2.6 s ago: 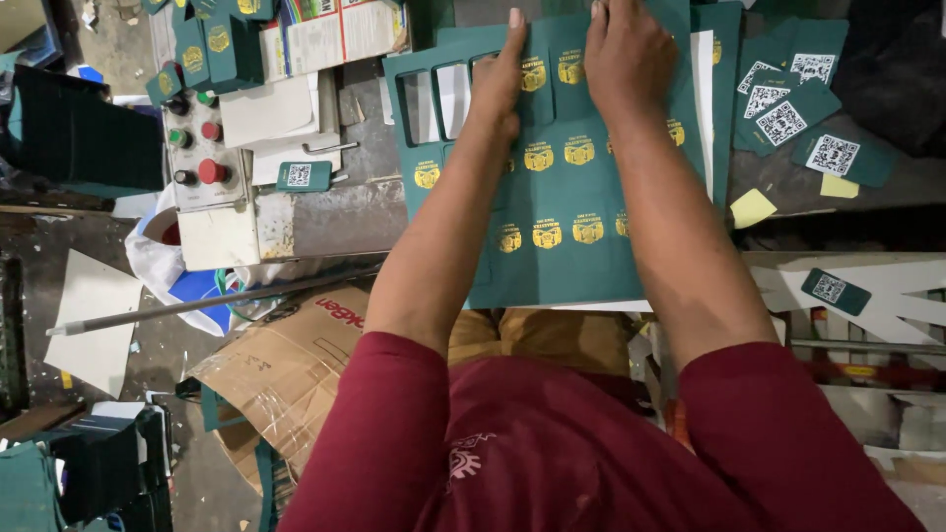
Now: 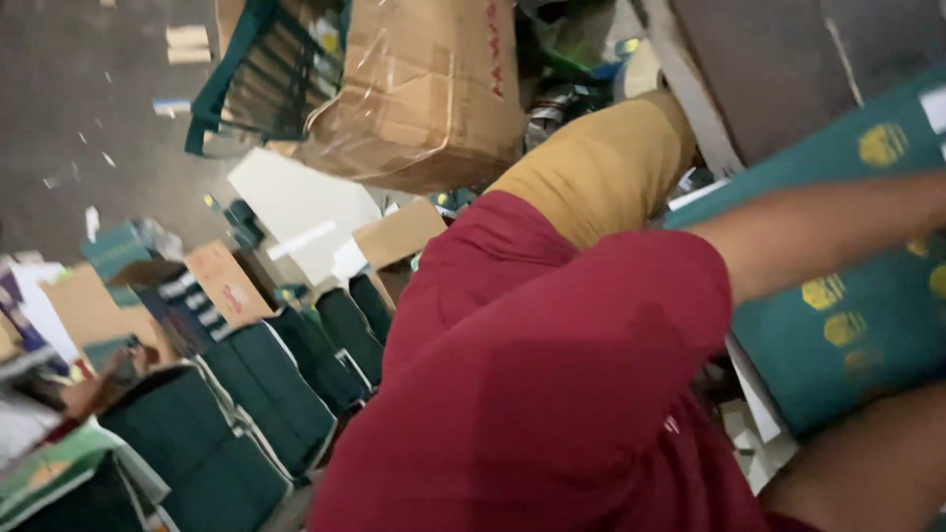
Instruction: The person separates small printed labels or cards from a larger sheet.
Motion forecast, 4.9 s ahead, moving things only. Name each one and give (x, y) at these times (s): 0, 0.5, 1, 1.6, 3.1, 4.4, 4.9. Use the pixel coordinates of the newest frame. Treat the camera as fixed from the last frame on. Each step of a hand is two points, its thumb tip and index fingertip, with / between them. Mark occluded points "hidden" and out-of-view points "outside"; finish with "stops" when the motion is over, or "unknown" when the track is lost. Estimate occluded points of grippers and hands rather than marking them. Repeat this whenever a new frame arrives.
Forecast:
green printed card sheet: (850, 273) (846, 245) (892, 215) (915, 236) outside stops
stack of green QR cards: hidden hidden hidden outside hidden outside (819, 145)
single green QR card: hidden hidden hidden (696, 298) (696, 298) (707, 241) (700, 145)
left hand: (835, 6)/(832, 22) outside outside outside (712, 254)/(710, 234) (726, 233)/(714, 211) (718, 150)/(721, 135)

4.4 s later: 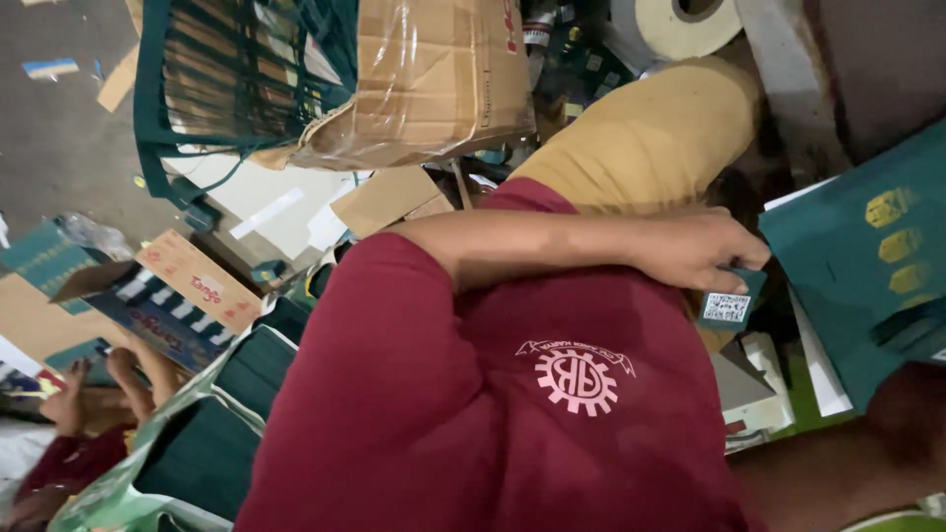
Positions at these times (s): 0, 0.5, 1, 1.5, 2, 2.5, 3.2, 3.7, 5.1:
stack of green QR cards: (913, 328) (856, 234) (816, 301) (825, 263) (811, 254) (798, 240) (796, 251) (862, 238) (905, 349)
single green QR card: (729, 303) (771, 213) hidden hidden hidden hidden hidden hidden hidden
cardboard box of green offcuts: (377, 81) (377, 81) (375, 93) (498, 58) (508, 69) (501, 71) (453, 67) (460, 31) (460, 31)
left hand: (739, 290)/(735, 264) (773, 212)/(780, 196) (547, 83)/(477, 18) (568, 180)/(550, 115) (564, 176)/(559, 119) (556, 165)/(555, 105) (563, 165)/(543, 97) (694, 146)/(688, 70) (905, 265)/(904, 316)
right hand: outside/(942, 385) (872, 260)/(932, 229) (830, 308)/(859, 282) (839, 260)/(871, 233) (822, 258)/(842, 242) (816, 235)/(842, 219) (818, 251)/(834, 231) (903, 241)/(944, 210) (929, 355)/outside

